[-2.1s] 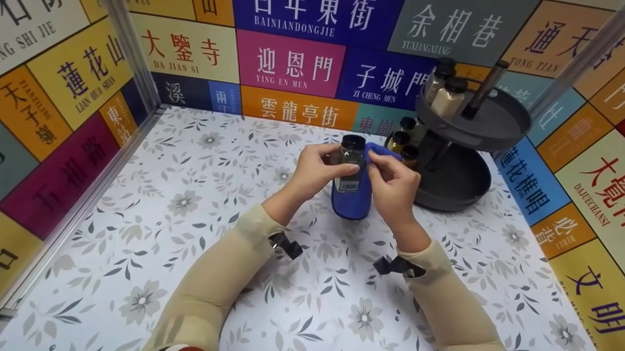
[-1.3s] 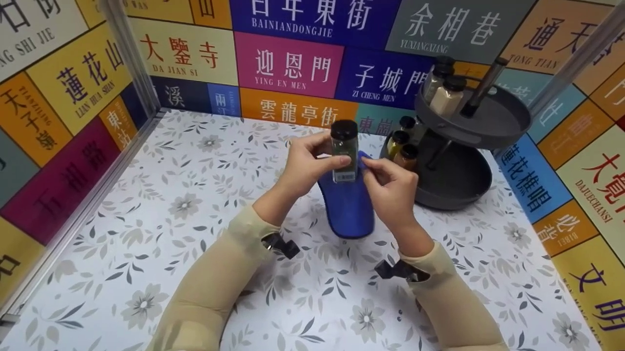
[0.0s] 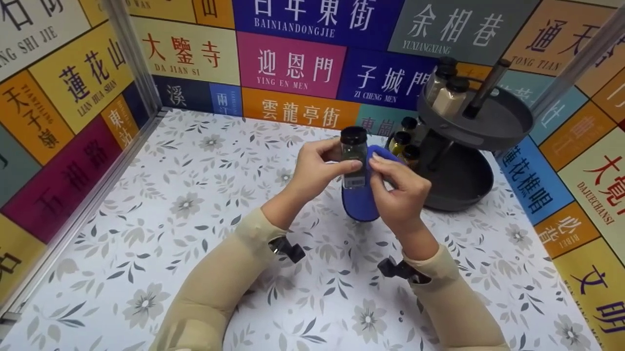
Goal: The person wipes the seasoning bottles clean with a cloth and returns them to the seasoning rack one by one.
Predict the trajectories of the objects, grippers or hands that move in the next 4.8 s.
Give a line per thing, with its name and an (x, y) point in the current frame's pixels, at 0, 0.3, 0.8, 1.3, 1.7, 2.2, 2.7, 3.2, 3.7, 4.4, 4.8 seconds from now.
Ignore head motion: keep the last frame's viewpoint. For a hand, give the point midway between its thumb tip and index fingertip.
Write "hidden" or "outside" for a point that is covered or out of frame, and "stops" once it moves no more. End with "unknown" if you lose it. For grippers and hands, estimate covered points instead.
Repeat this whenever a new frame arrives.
black-capped glass jar of green herbs: (353, 158) (343, 148) (342, 144) (352, 156) (364, 175) (360, 169) (341, 147) (352, 159) (351, 155) (362, 168) (352, 157)
blue cloth: (360, 194) (350, 197) (350, 200) (356, 205) (378, 203) (372, 200) (342, 205) (362, 203) (361, 200) (368, 208) (359, 203)
left hand: (365, 148) (354, 138) (353, 133) (363, 148) (376, 168) (369, 166) (351, 135) (364, 151) (362, 147) (372, 158) (363, 148)
right hand: (378, 159) (369, 164) (372, 166) (376, 161) (390, 153) (387, 155) (363, 168) (376, 160) (375, 162) (383, 156) (375, 161)

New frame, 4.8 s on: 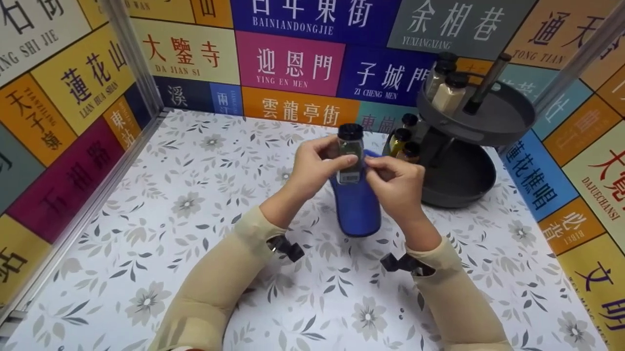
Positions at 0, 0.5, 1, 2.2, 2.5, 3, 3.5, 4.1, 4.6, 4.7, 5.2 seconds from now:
black-capped glass jar of green herbs: (350, 154) (336, 167) (330, 180) (342, 163) (355, 167) (349, 162) (351, 164) (334, 142) (349, 158) (352, 163) (351, 172)
blue cloth: (357, 201) (394, 185) (400, 186) (386, 180) (370, 192) (359, 193) (361, 194) (339, 193) (359, 196) (361, 197) (365, 200)
left hand: (361, 146) (345, 162) (338, 175) (349, 158) (363, 159) (360, 157) (360, 157) (343, 131) (360, 151) (361, 156) (362, 165)
right hand: (373, 159) (413, 140) (431, 136) (413, 136) (390, 142) (375, 153) (377, 151) (358, 165) (374, 156) (376, 153) (383, 154)

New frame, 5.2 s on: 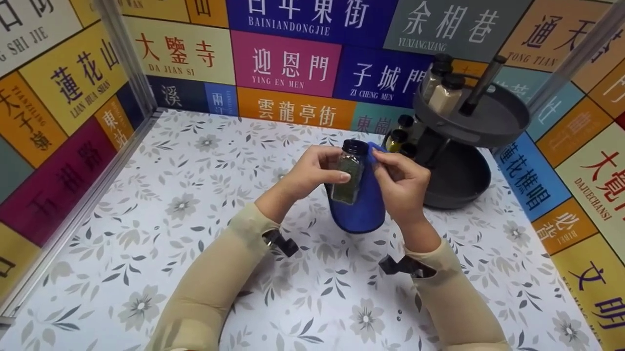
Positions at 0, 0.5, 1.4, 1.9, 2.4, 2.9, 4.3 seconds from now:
black-capped glass jar of green herbs: (349, 173) (343, 154) (343, 147) (353, 164) (349, 156) (339, 143) (342, 152)
blue cloth: (362, 201) (343, 201) (352, 204) (368, 193) (356, 200) (356, 201) (365, 198)
left hand: (360, 166) (353, 148) (352, 138) (365, 157) (360, 149) (349, 135) (349, 148)
right hand: (380, 154) (371, 160) (368, 159) (383, 150) (372, 156) (363, 163) (384, 150)

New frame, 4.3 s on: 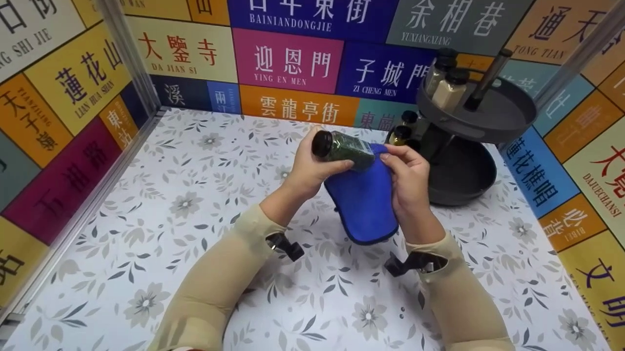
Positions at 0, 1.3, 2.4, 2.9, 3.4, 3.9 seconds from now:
black-capped glass jar of green herbs: (344, 150) (347, 153) (330, 135) (361, 138) (404, 149) (423, 158)
blue cloth: (364, 198) (363, 197) (325, 226) (339, 218) stops
left hand: (351, 146) (352, 152) (337, 129) (371, 133) (411, 144) (429, 153)
right hand: (387, 147) (385, 148) (346, 181) (422, 177) (440, 187) (440, 188)

